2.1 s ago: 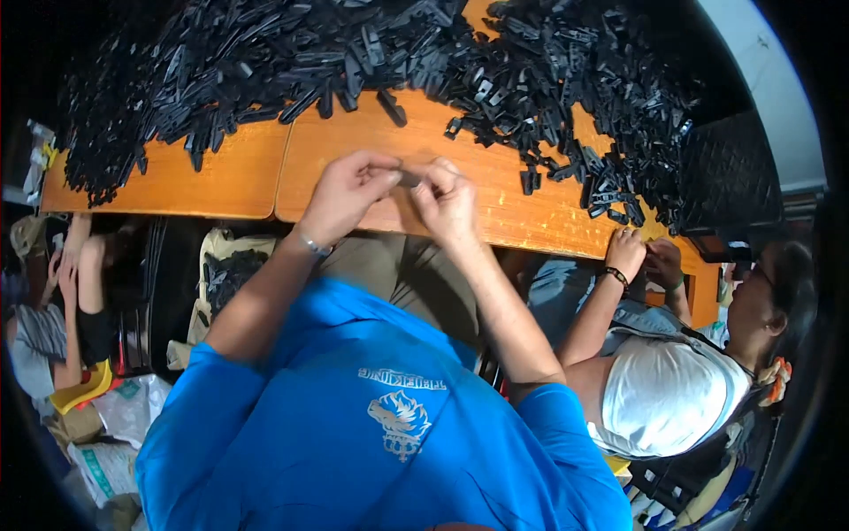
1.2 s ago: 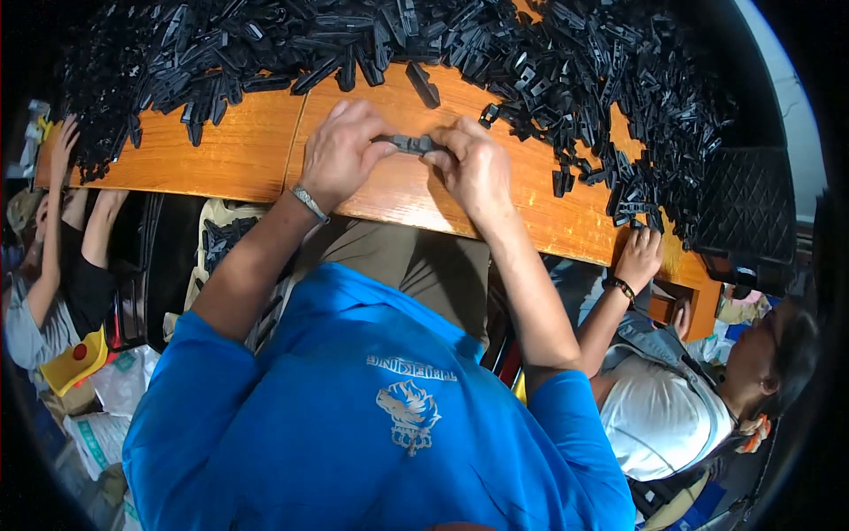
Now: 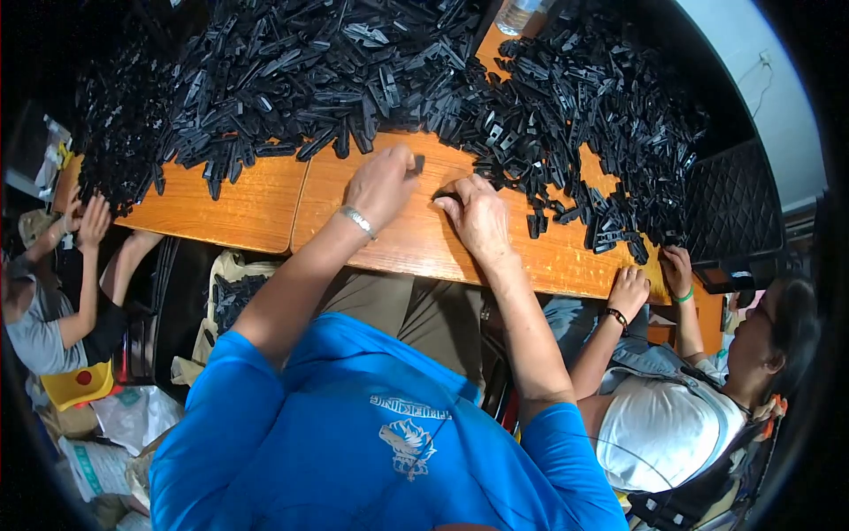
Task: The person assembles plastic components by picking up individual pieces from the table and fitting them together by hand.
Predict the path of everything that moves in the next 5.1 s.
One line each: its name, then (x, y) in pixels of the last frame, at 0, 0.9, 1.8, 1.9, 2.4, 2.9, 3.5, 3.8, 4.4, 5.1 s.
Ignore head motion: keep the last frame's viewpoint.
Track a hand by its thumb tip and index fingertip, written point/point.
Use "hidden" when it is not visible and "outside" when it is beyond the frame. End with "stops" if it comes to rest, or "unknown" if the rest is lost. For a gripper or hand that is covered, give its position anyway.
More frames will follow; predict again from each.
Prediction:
long black plastic clip body: (415, 165) (401, 194) (389, 204) (362, 229) hidden hidden hidden hidden hidden hidden
small black plastic lever: (446, 194) (416, 226) (407, 203) (373, 228) hidden hidden hidden hidden hidden hidden
long black plastic clip body: hidden hidden hidden hidden (277, 153) (338, 164) (384, 204) (381, 204) (370, 207) (373, 208)
small black plastic lever: hidden hidden hidden hidden hidden hidden (459, 193) (451, 200) (427, 203) (399, 208)
left hand: (415, 182)/(405, 166) (405, 219)/(405, 221) (382, 209)/(378, 200) (349, 235)/(345, 223) (276, 184)/(268, 165) (332, 173)/(327, 166) (370, 205)/(380, 186) (364, 205)/(374, 191) (382, 237)/(385, 241) (360, 213)/(358, 200)
right hand: (440, 203)/(451, 192) (409, 230)/(415, 216) (404, 214)/(407, 196) (401, 228)/(403, 208) (408, 222)/(407, 213) (453, 214)/(453, 207) (465, 200)/(470, 179) (453, 205)/(454, 186) (384, 255)/(387, 231) (403, 219)/(403, 203)

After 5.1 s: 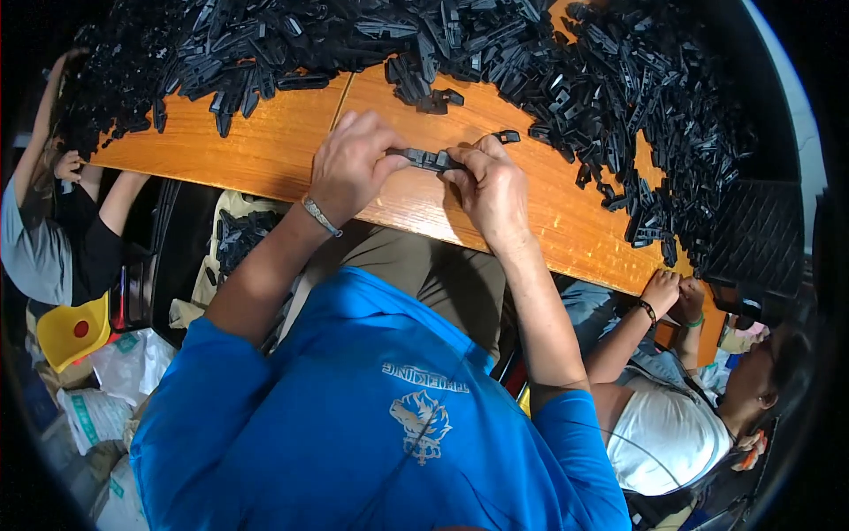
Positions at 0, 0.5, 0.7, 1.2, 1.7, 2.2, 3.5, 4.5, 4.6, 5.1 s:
long black plastic clip body: hidden hidden hidden (434, 138) (403, 133) (374, 137) hidden hidden hidden hidden
small black plastic lever: hidden hidden (437, 105) (458, 135) (434, 131) (389, 137) hidden hidden hidden hidden
long black plastic clip body: hidden hidden hidden (412, 75) (412, 75) (412, 75) (402, 140) (256, 216) hidden hidden
small black plastic lever: hidden hidden hidden (448, 92) (448, 92) (448, 92) (456, 158) hidden hidden hidden
long black plastic clip body: hidden hidden hidden hidden hidden hidden (469, 105) (469, 105) (469, 105) (456, 124)
left hand: (399, 162)/(399, 147) (287, 161)/(296, 139) (376, 101)/(391, 87) (421, 145)/(425, 126) (393, 139)/(389, 121) (368, 145)/(361, 135) (391, 150)/(390, 133) (259, 176)/(274, 161) (305, 147)/(320, 127) (446, 128)/(444, 117)
right hand: (448, 175)/(451, 157) (396, 144)/(403, 129) (435, 118)/(438, 102) (450, 144)/(460, 131) (435, 143)/(439, 124) (396, 151)/(392, 133) (469, 165)/(467, 153) (467, 157)/(466, 142) (509, 148)/(508, 128) (494, 161)/(497, 140)

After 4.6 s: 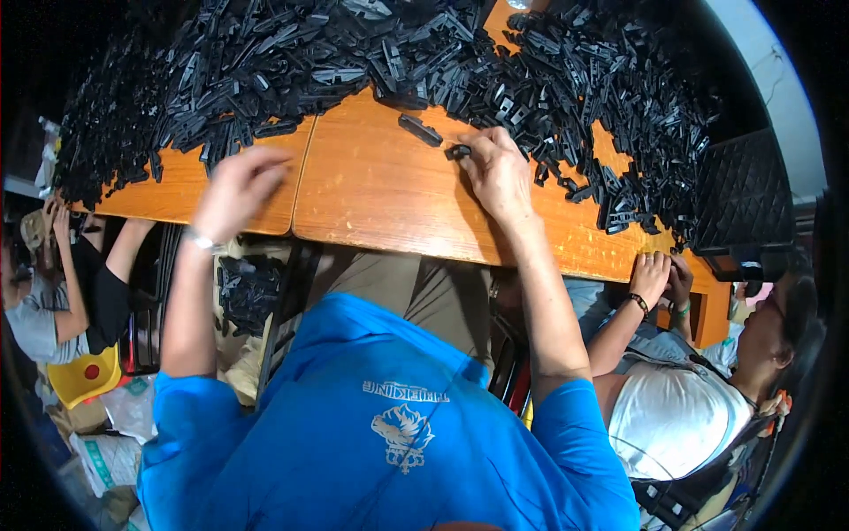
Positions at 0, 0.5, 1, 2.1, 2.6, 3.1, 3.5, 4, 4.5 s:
long black plastic clip body: (421, 130) (411, 149) (389, 179) (249, 225) hidden hidden hidden hidden hidden
small black plastic lever: (458, 151) (449, 165) (431, 175) (259, 226) hidden hidden hidden hidden hidden
long black plastic clip body: hidden hidden hidden hidden hidden (401, 120) (384, 152) (375, 151) hidden
small black plastic lever: hidden hidden hidden hidden hidden (455, 163) (430, 157) (394, 149) hidden
left hand: (281, 186)/(292, 168) (402, 154)/(398, 144) (379, 200)/(371, 190) (242, 225)/(244, 215) (398, 114)/(406, 104) (403, 131)/(401, 111) (370, 160)/(368, 147) (371, 162)/(367, 151) (319, 141)/(327, 115)
right hand: (462, 162)/(458, 144) (449, 176)/(449, 157) (435, 187)/(432, 170) (434, 171)/(435, 162) (482, 155)/(477, 145) (438, 163)/(444, 149) (432, 174)/(436, 156) (394, 160)/(394, 144) (460, 154)/(462, 142)

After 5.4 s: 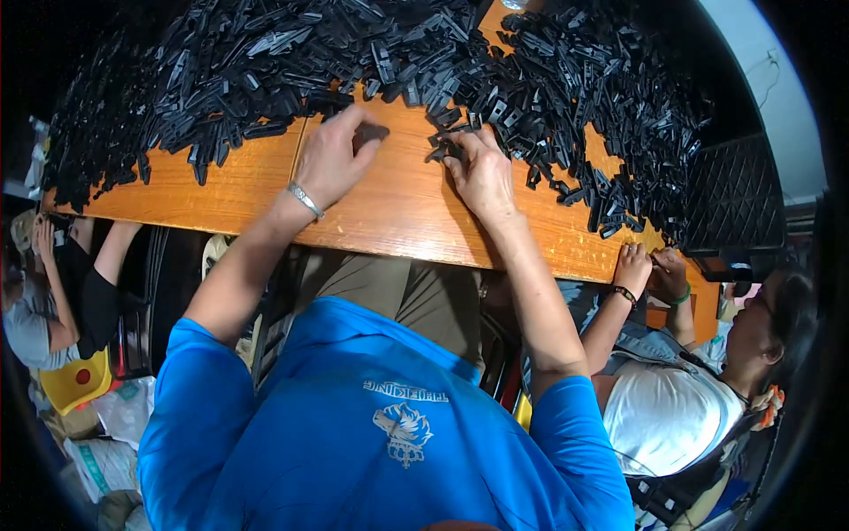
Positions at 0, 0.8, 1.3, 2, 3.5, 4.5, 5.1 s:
long black plastic clip body: (370, 133) (380, 185) (378, 185) (311, 224) hidden hidden hidden
small black plastic lever: (448, 150) (458, 173) (416, 177) (325, 225) hidden hidden hidden
long black plastic clip body: hidden (342, 135) (342, 135) (342, 135) (346, 185) hidden hidden
small black plastic lever: hidden (432, 151) (432, 151) (432, 151) (369, 177) hidden hidden
left hand: (371, 142)/(370, 127) (367, 194)/(367, 176) (367, 192)/(364, 179) (292, 227)/(296, 216) (340, 194)/(333, 180) (218, 258)/(207, 242) (282, 308)/(278, 305)
right hand: (451, 160)/(453, 139) (447, 181)/(452, 173) (413, 193)/(414, 169) (348, 220)/(346, 204) (375, 188)/(377, 172) (445, 138)/(449, 122) (440, 139)/(447, 126)

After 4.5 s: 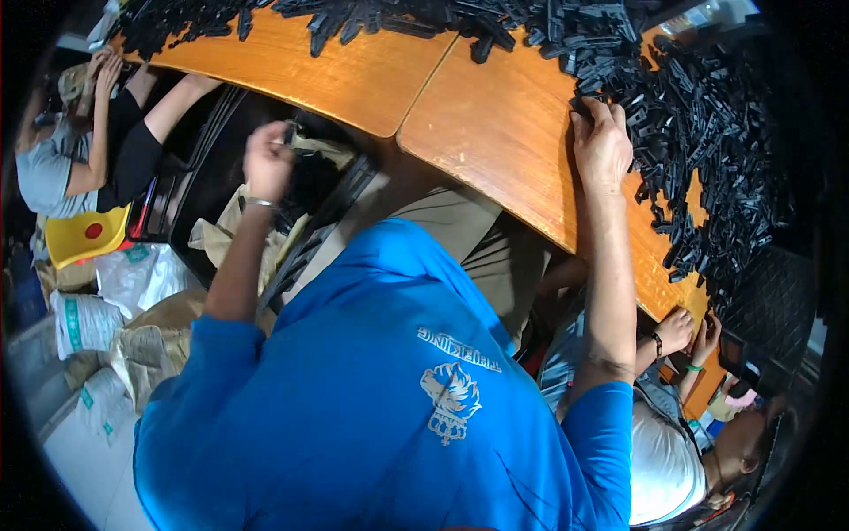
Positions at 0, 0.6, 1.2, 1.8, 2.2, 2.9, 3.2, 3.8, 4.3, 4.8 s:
long black plastic clip body: hidden hidden hidden hidden (487, 36) (470, 97) (458, 114) (438, 116) hidden hidden
small black plastic lever: (580, 106) (574, 109) (574, 105) (565, 106) (554, 115) (505, 136) (509, 140) (471, 119) hidden hidden
left hand: (286, 145)/(280, 126) (330, 217)/(326, 213) (348, 231)/(346, 229) (389, 228)/(376, 219) (481, 47)/(460, 45) (461, 98)/(467, 82) (438, 106)/(456, 96) (427, 122)/(427, 105) (305, 131)/(320, 116) (539, 99)/(532, 91)
right hand: (579, 115)/(588, 102) (572, 113)/(583, 105) (571, 108)/(583, 102) (569, 113)/(574, 98) (553, 122)/(560, 110) (505, 150)/(509, 139) (503, 152)/(514, 136) (475, 135)/(476, 110) (477, 140)/(479, 130) (598, 129)/(592, 117)

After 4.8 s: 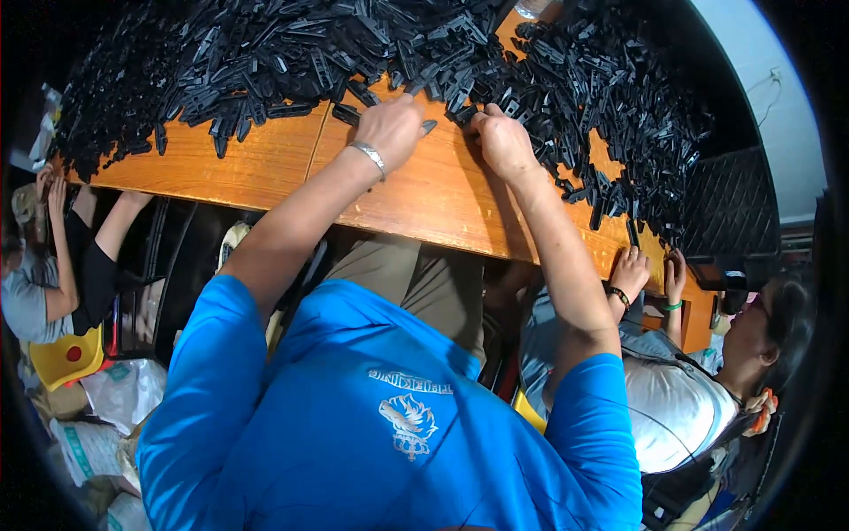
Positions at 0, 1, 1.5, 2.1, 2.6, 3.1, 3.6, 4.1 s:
long black plastic clip body: (424, 127) (327, 175) (324, 173) (320, 171) hidden hidden hidden hidden
small black plastic lever: (472, 126) (377, 174) (358, 171) (335, 168) hidden hidden hidden hidden
long black plastic clip body: (348, 115) (348, 115) (348, 115) (348, 115) (348, 115) (361, 130) (357, 161) (337, 161)
small black plastic lever: hidden hidden hidden hidden (482, 119) (481, 125) (449, 148) (368, 158)
left hand: (419, 131)/(411, 126) (322, 184)/(317, 165) (351, 202)/(348, 196) (325, 180)/(316, 173) (275, 160)/(284, 143) (355, 133)/(354, 119) (348, 179)/(345, 169) (336, 172)/(330, 162)
right hand: (483, 136)/(475, 127) (388, 183)/(396, 172) (363, 203)/(363, 184) (344, 176)/(337, 163) (483, 131)/(490, 120) (487, 132)/(488, 123) (448, 153)/(455, 141) (375, 171)/(371, 152)

